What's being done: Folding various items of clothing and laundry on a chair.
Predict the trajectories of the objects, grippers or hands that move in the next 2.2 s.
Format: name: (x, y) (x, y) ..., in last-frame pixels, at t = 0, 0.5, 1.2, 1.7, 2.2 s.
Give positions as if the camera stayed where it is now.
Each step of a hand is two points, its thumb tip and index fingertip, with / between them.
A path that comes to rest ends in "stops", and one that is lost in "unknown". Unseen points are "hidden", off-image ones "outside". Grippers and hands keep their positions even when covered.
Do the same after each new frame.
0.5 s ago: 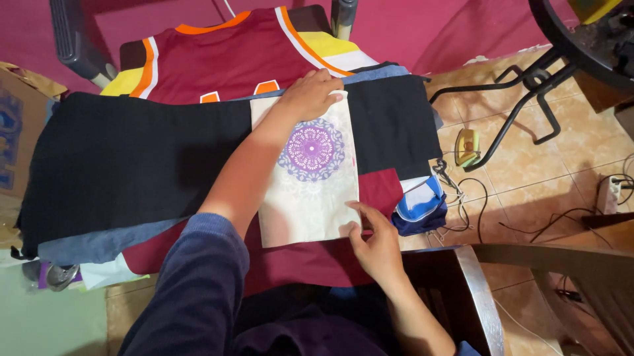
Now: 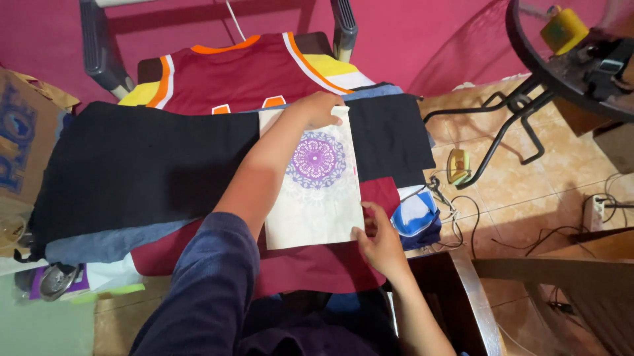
cream cloth with mandala prints: (312, 178) (278, 102) (264, 167) stops
left hand: (341, 125)/(344, 109) (204, 63)/(182, 54) (238, 153)/(222, 125) (232, 149)/(207, 132) (218, 172)/(202, 162)
right hand: (356, 231)/(362, 204) (376, 138)/(364, 124) (284, 143)/(284, 116) (279, 143)/(292, 120) (293, 147)/(319, 122)

